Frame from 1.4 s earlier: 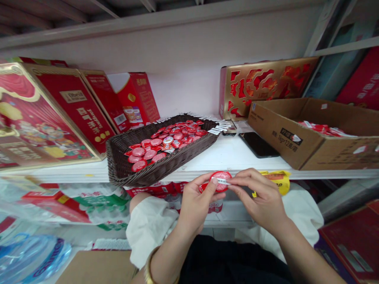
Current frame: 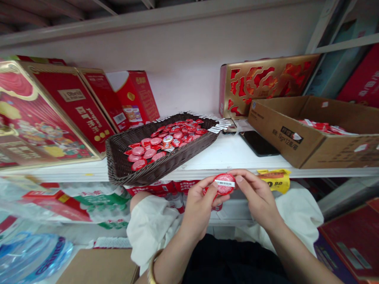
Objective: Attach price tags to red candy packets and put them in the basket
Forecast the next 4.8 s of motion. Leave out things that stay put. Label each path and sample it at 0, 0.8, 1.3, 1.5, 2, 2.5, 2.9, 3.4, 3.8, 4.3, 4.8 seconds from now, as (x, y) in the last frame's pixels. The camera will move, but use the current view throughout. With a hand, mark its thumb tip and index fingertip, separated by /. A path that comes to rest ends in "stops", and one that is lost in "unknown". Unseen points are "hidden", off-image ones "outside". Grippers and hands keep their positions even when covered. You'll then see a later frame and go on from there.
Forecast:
red candy packet: (222, 185) (265, 160) (353, 122) hidden hidden hidden hidden hidden hidden hidden hidden
white barcode price tag: (225, 184) (267, 159) hidden hidden hidden hidden hidden hidden hidden hidden hidden
orange-red candy packet: hidden hidden hidden hidden hidden (167, 135) (193, 139) (227, 181) (225, 186) stops
white barcode price tag: hidden hidden hidden hidden hidden (212, 130) (225, 124) (239, 167) (231, 182) (230, 182) (232, 184)
left hand: (222, 181)/(224, 177) (264, 170)/(256, 157) (299, 136)/(305, 121) (200, 124)/(204, 120) (175, 142)/(172, 137) (168, 135)/(168, 134) (196, 141)/(202, 134) (226, 181)/(231, 171) (221, 182)/(230, 176) (229, 183)/(229, 173) (233, 187)/(233, 177)
right hand: (236, 177)/(227, 179) (276, 158)/(274, 151) unknown

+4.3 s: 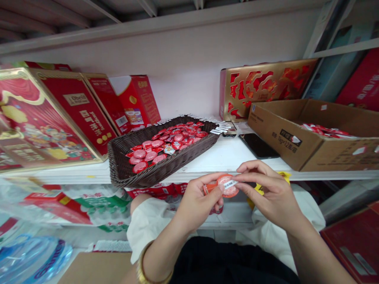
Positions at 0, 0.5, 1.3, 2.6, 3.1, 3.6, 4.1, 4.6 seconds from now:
red candy packet: hidden hidden hidden hidden hidden hidden (192, 126) (228, 183)
white barcode price tag: hidden hidden hidden hidden hidden (214, 130) (219, 131) (248, 166)
left hand: (229, 186)/(229, 176) (233, 189)/(233, 179) (230, 192)/(229, 181) (303, 122)/(295, 101) (186, 132)/(195, 127) unknown
right hand: (238, 184)/(232, 180) (237, 181)/(234, 180) (236, 180)/(235, 183) (356, 108)/(367, 98) (226, 134)/(226, 133) (217, 132)/(215, 133) (228, 134)/(224, 135) (256, 170)/(254, 166)

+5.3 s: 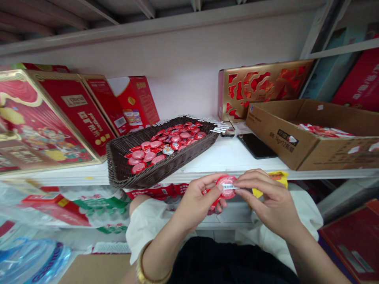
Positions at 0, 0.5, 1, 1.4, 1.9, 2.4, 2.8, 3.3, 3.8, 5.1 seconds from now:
red candy packet: (224, 188) (228, 188) (229, 190) (228, 191) (231, 190) (319, 125) hidden hidden hidden hidden
white barcode price tag: (229, 186) (231, 188) (233, 189) (230, 191) (230, 190) (324, 123) hidden hidden hidden hidden
white barcode price tag: hidden hidden hidden hidden hidden hidden hidden hidden (214, 130) (240, 176)
left hand: (228, 186)/(229, 177) (230, 186)/(232, 178) (229, 188)/(231, 180) (232, 191)/(233, 184) (234, 190)/(231, 182) (303, 132)/(305, 121) (268, 126)/(273, 116) (184, 140)/(187, 137) (184, 137)/(187, 136) (218, 178)/(233, 179)
right hand: (237, 189)/(233, 188) (238, 186)/(235, 179) (240, 184)/(236, 182) (234, 188)/(233, 183) (237, 187)/(238, 183) (333, 116)/(333, 113) (364, 102)/(363, 95) (231, 133)/(230, 133) (219, 134)/(217, 134) (245, 176)/(245, 171)

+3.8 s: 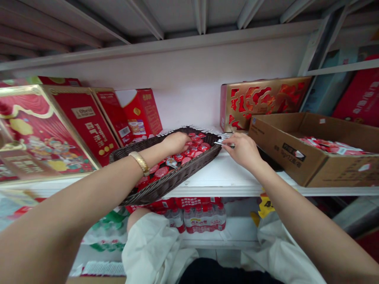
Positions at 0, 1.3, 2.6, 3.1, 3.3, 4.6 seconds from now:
white barcode price tag: (219, 142) (249, 194) (239, 212) (240, 204) (239, 205) hidden
left hand: (188, 148)/(191, 147) (225, 194)/(241, 195) (248, 210)/(248, 198) (242, 207)/(240, 200) (240, 204)/(239, 198) (290, 149)/(288, 128)
right hand: (224, 146)/(222, 146) (255, 194)/(254, 188) (240, 201)/(239, 201) (246, 195)/(242, 200) (244, 196)/(241, 197) (367, 125)/outside

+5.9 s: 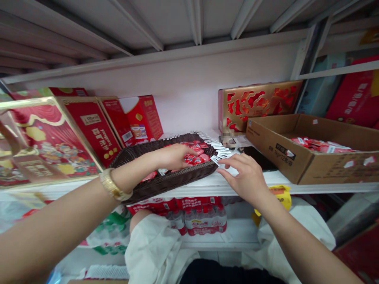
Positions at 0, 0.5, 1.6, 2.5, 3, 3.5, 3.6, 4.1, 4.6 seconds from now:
red candy packet: hidden hidden (221, 201) (225, 210) (224, 207) (225, 207) (226, 207) (255, 196) hidden
white barcode price tag: (216, 160) (215, 158) (242, 190) (232, 207) (231, 206) (231, 205) (231, 205) (260, 196) hidden
right hand: (219, 168)/(218, 164) (220, 159)/(218, 160) (249, 193)/(246, 188) (241, 203)/(237, 196) (235, 198)/(236, 207) (237, 198)/(237, 205) (237, 199)/(237, 205) (267, 191)/(267, 192) (336, 126)/(342, 120)

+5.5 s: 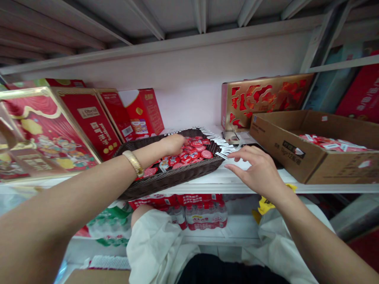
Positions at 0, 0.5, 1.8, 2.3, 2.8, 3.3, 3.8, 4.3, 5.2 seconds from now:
red candy packet: hidden (185, 132) (220, 197) (221, 197) (221, 198) (222, 198) (248, 191) (335, 140) hidden
white barcode price tag: hidden (222, 154) (229, 199) (229, 199) (229, 199) (229, 200) (256, 193) hidden hidden
left hand: (181, 151)/(187, 149) (186, 139)/(187, 138) (226, 197)/(217, 189) (227, 198)/(218, 191) (227, 199)/(218, 190) (229, 200)/(220, 190) (252, 197)/(241, 185) (324, 143)/(319, 119) (204, 148)/(204, 145)
right hand: (226, 165)/(227, 159) (227, 156)/(226, 158) (236, 202)/(233, 200) (236, 197)/(234, 191) (236, 195)/(233, 197) (237, 196)/(234, 197) (261, 191)/(261, 187) unknown

